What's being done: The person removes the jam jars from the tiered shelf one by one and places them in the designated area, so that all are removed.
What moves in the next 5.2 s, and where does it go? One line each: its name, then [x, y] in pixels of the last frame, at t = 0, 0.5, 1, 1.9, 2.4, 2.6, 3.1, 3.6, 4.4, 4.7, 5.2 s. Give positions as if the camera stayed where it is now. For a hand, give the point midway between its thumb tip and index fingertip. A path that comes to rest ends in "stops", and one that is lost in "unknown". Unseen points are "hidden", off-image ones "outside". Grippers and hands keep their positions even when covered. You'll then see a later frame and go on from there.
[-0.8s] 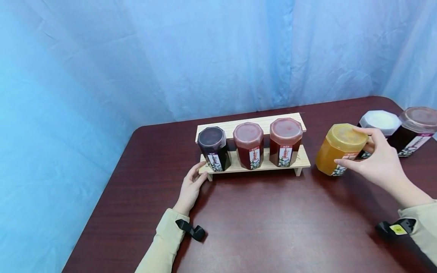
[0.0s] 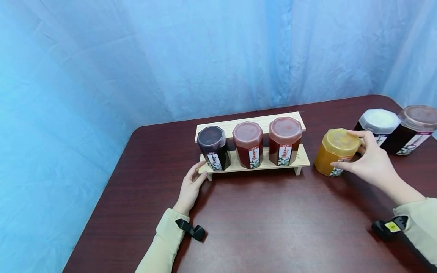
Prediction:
yellow jam jar: [337, 152] [337, 152] [336, 152] [334, 142] [333, 136] [333, 135] stops
right hand: [343, 146] [344, 148] [345, 148] [343, 136] [344, 131] [344, 129] [344, 128] [342, 129] [346, 137] [344, 141] [331, 147]

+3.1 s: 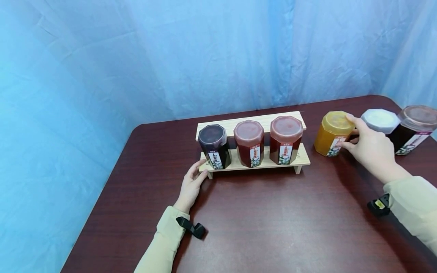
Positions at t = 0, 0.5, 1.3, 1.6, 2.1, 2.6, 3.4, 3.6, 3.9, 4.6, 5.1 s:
right hand: [344, 128] [342, 129] [346, 137] [344, 141] [331, 147] [317, 148] [303, 141] [299, 139] [295, 139] [293, 142] [292, 141]

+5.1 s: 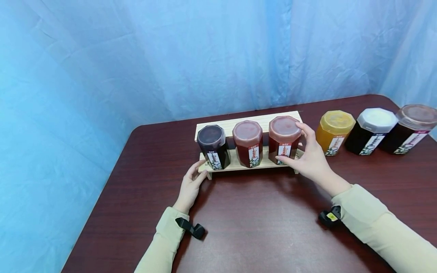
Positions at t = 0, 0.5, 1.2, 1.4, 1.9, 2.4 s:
red jam jar: [284, 140] [284, 140] [285, 139] [285, 139] [288, 138] [303, 142]
right hand: [290, 140] [290, 140] [289, 139] [290, 139] [294, 139] [309, 143]

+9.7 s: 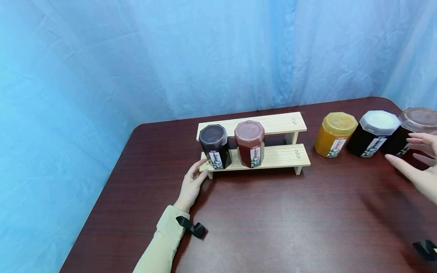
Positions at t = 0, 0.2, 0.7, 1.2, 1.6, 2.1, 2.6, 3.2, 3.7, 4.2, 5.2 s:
right hand: [399, 143] [384, 144] [347, 152] [321, 157] [304, 156] [287, 152] [272, 147] [261, 145] [258, 146] stops

